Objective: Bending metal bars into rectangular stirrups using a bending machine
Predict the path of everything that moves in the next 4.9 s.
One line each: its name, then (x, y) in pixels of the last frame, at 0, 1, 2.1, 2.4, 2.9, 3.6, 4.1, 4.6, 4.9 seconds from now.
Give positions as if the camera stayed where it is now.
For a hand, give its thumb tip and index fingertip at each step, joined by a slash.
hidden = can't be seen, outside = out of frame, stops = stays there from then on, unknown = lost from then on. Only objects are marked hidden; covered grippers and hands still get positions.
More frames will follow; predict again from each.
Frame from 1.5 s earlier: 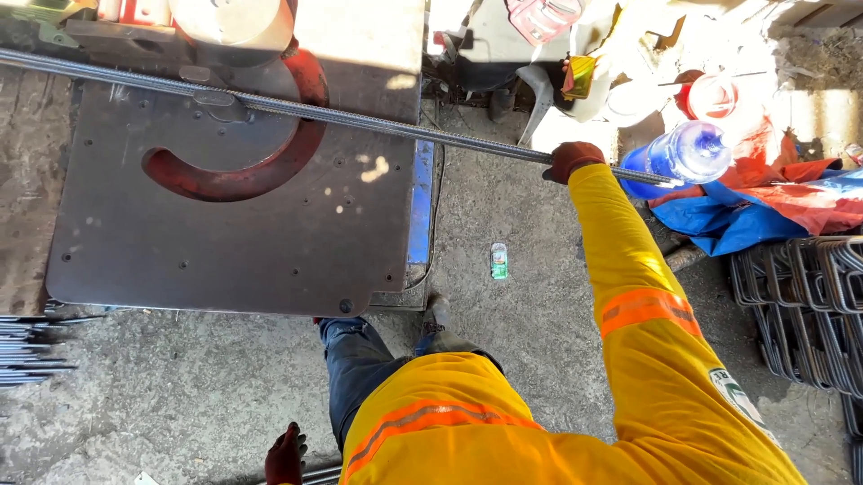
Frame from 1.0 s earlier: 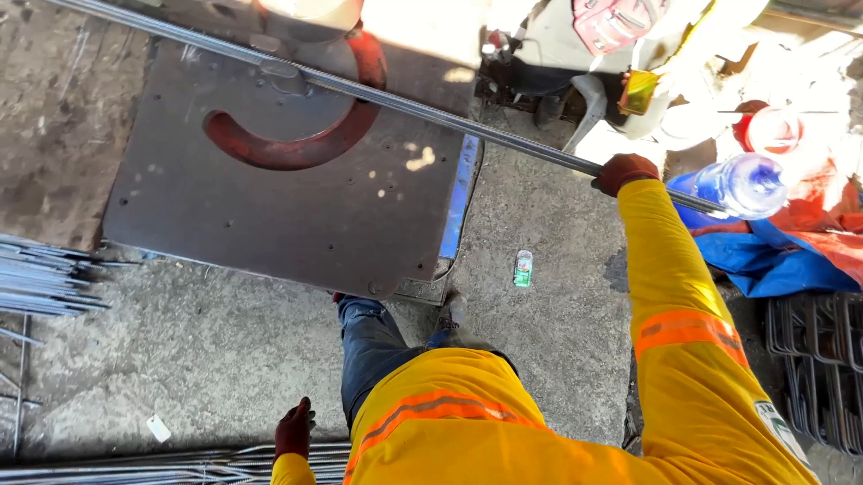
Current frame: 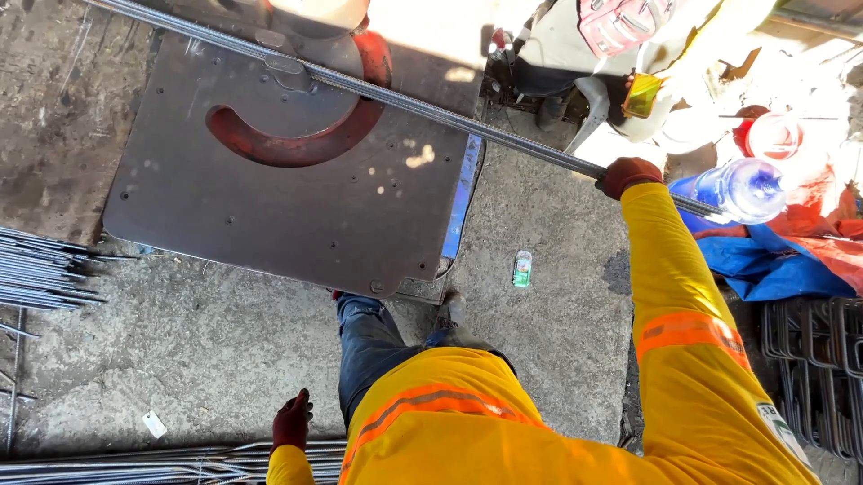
bundle of ribbed steel rebar rods: (313, 70) (315, 71) (313, 72) (320, 76) (320, 58) (317, 67) (231, 65) (247, 64) (305, 74)
left hand: (304, 391)/(309, 397) (305, 395)/(310, 400) (294, 417)/(296, 426) (267, 395)/(273, 406) (180, 345)/(181, 352) (28, 168)/outside (20, 171)/outside (18, 174)/outside outside
right hand: (604, 180)/(618, 187) (601, 183)/(618, 189) (591, 183)/(614, 184) (593, 185)/(618, 179) (569, 227)/(590, 232) (358, 377)/(373, 390) (162, 383)/(170, 384) (184, 380)/(189, 389) (185, 386)/(196, 401)

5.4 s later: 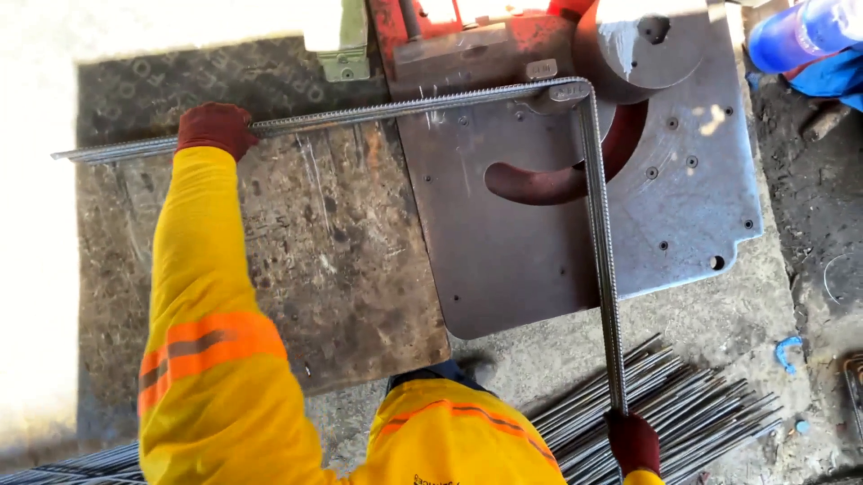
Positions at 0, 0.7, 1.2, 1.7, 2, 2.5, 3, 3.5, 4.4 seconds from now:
bundle of ribbed steel rebar rods: (587, 86) (593, 85) (619, 75) (586, 79) (534, 89) (454, 116) (450, 114) (441, 134) (414, 143)
left hand: (254, 139)/(250, 128) (255, 138)/(250, 136) (249, 159)/(216, 123) (411, 337)/(387, 359) (486, 385)/(476, 409) (508, 397)/(507, 425) (514, 398)/(512, 418) (499, 431)/(482, 422) (494, 478)/(490, 474)
right hand: (606, 410)/(615, 427) (615, 407)/(622, 429) (599, 394)/(610, 395) (787, 297)/(797, 299) outside (786, 51)/(793, 18) (749, 69)/(748, 49) (463, 194)/(444, 185) (437, 194)/(445, 192)

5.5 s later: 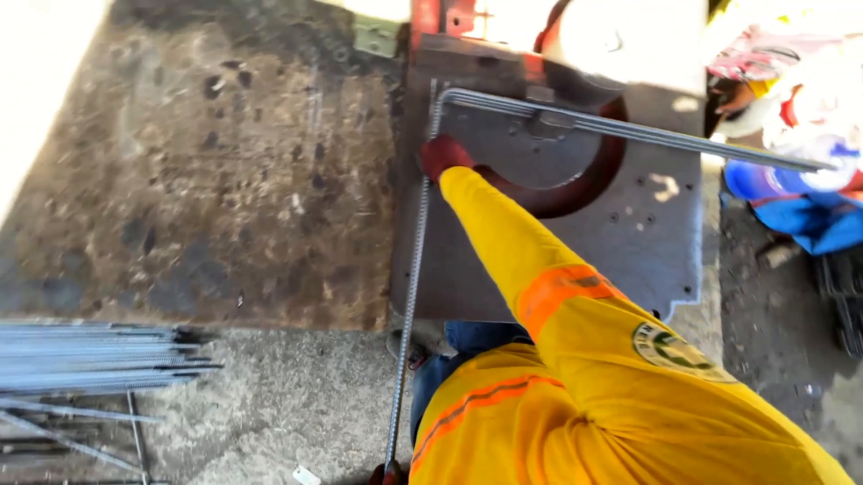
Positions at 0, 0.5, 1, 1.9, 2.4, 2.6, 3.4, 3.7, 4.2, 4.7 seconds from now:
bundle of ribbed steel rebar rods: (445, 96) (448, 85) (450, 103) (458, 277) (442, 298) (428, 270) (430, 102) (434, 125) (414, 61) (302, 144)
right hand: (430, 157)/(435, 163) (422, 137)/(427, 147) (439, 162)/(425, 145) (561, 413)/(566, 401) (532, 410)/(536, 403) (532, 409)/(536, 404) (517, 416)/(527, 420) (525, 407)/(531, 411) (559, 397)/(564, 385) (647, 250)/(648, 241)

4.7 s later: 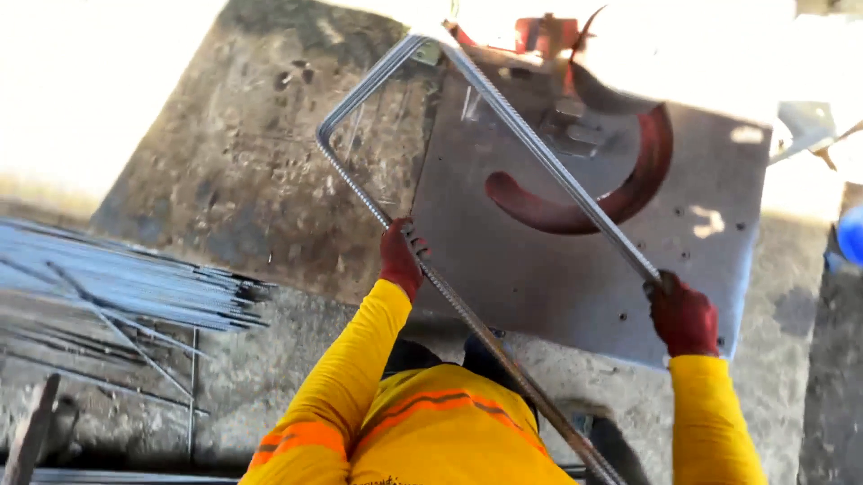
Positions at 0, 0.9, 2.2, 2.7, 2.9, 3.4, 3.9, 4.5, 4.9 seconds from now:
bundle of ribbed steel rebar rods: (322, 136) (329, 202) (357, 205) (375, 205) (374, 206) (370, 203) (357, 204) (327, 172) (323, 172)
left hand: (403, 220)/(409, 222) (446, 232)/(440, 218) (351, 130)/(355, 133) (354, 125)/(358, 127) (356, 125)/(358, 124) (367, 108)/(353, 82) (444, 72)/(428, 50) (430, 87)/(424, 50) (431, 92)/(424, 48)
right hand: (651, 286)/(658, 278) (657, 146)/(643, 124) (573, 266)/(572, 260) (560, 265)/(564, 259) (555, 263)/(559, 260) (552, 265)/(563, 251) (541, 256)/(564, 240) (557, 258)/(576, 250) (564, 266)/(577, 254)

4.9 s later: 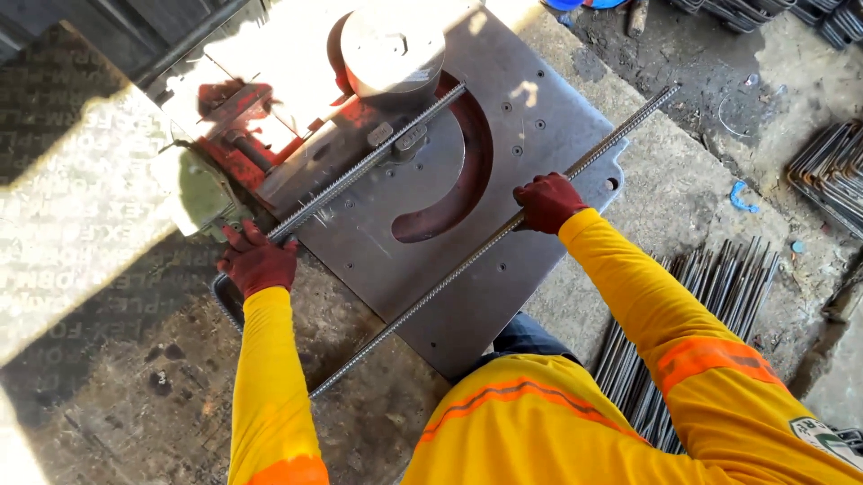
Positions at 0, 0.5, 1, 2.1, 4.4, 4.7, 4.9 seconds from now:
bundle of ribbed steel rebar rods: (316, 393) (321, 394) (333, 393) (362, 396) (325, 405) (334, 420) (285, 388)
left hand: (293, 240)/(243, 221) (299, 242)/(244, 222) (491, 281)/(462, 260) (490, 273)/(461, 260) (308, 234)/(281, 220) (249, 228)/(269, 230) (273, 314)/(287, 287)
right hand: (527, 221)/(523, 205) (528, 222)/(523, 207) (530, 230)/(530, 210) (628, 145)/(624, 136) (700, 134)/(667, 130) (693, 170)/(663, 167) (628, 157)/(607, 141)

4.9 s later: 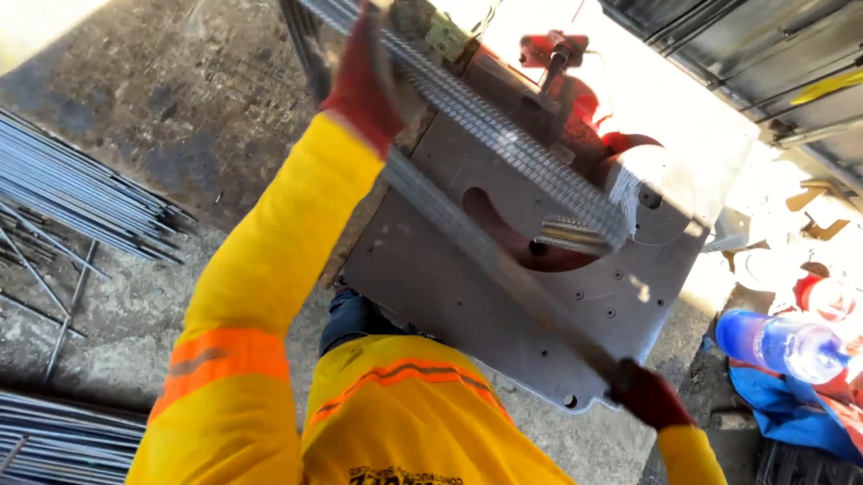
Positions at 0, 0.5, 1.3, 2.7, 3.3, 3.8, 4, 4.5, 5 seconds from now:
bundle of ribbed steel rebar rods: (321, 88) (379, 57) (404, 61) (375, 53) (389, 57) (391, 55) (389, 55) (379, 45) (385, 35)
left hand: (397, 44)/(420, 58) (357, 165)/(353, 180) (398, 193)/(395, 204) (337, 103)/(338, 111) (339, 92)/(344, 100) (339, 82)/(346, 101) (336, 77)/(346, 98) (341, 95)/(343, 77) (350, 97)/(349, 72)
right hand: (608, 395)/(617, 372) (698, 286)/(718, 285) (602, 299)/(594, 276) (497, 262)/(489, 266) (483, 258)/(483, 256) (481, 258)/(485, 261) (481, 260)/(483, 263) (482, 248)/(476, 249) (484, 244)/(483, 243)

